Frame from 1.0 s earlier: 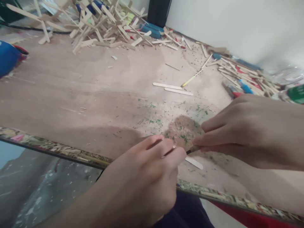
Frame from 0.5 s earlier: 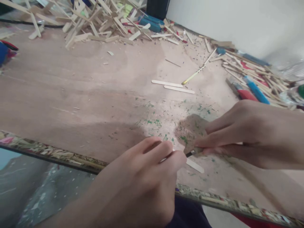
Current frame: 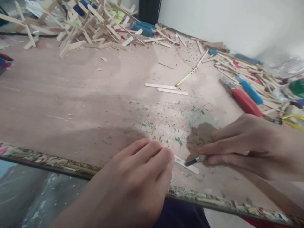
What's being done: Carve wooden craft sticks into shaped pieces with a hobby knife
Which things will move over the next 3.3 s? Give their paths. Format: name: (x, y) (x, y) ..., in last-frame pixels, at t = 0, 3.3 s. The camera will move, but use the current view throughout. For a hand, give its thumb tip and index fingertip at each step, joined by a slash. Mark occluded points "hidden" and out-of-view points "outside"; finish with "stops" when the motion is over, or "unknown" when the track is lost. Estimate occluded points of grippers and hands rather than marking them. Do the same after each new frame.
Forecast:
left hand: (164, 164)/(174, 164) (189, 158)/(184, 142)

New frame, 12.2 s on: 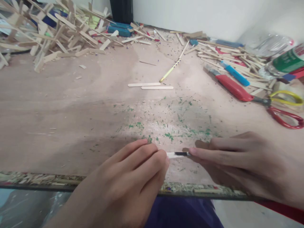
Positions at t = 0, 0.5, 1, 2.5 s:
hobby knife with dark blade: (188, 154) (190, 156) (187, 154) (197, 158)
left hand: (163, 167)/(169, 164) (162, 168)/(169, 166) (162, 168)/(170, 164) (147, 161)/(167, 159)

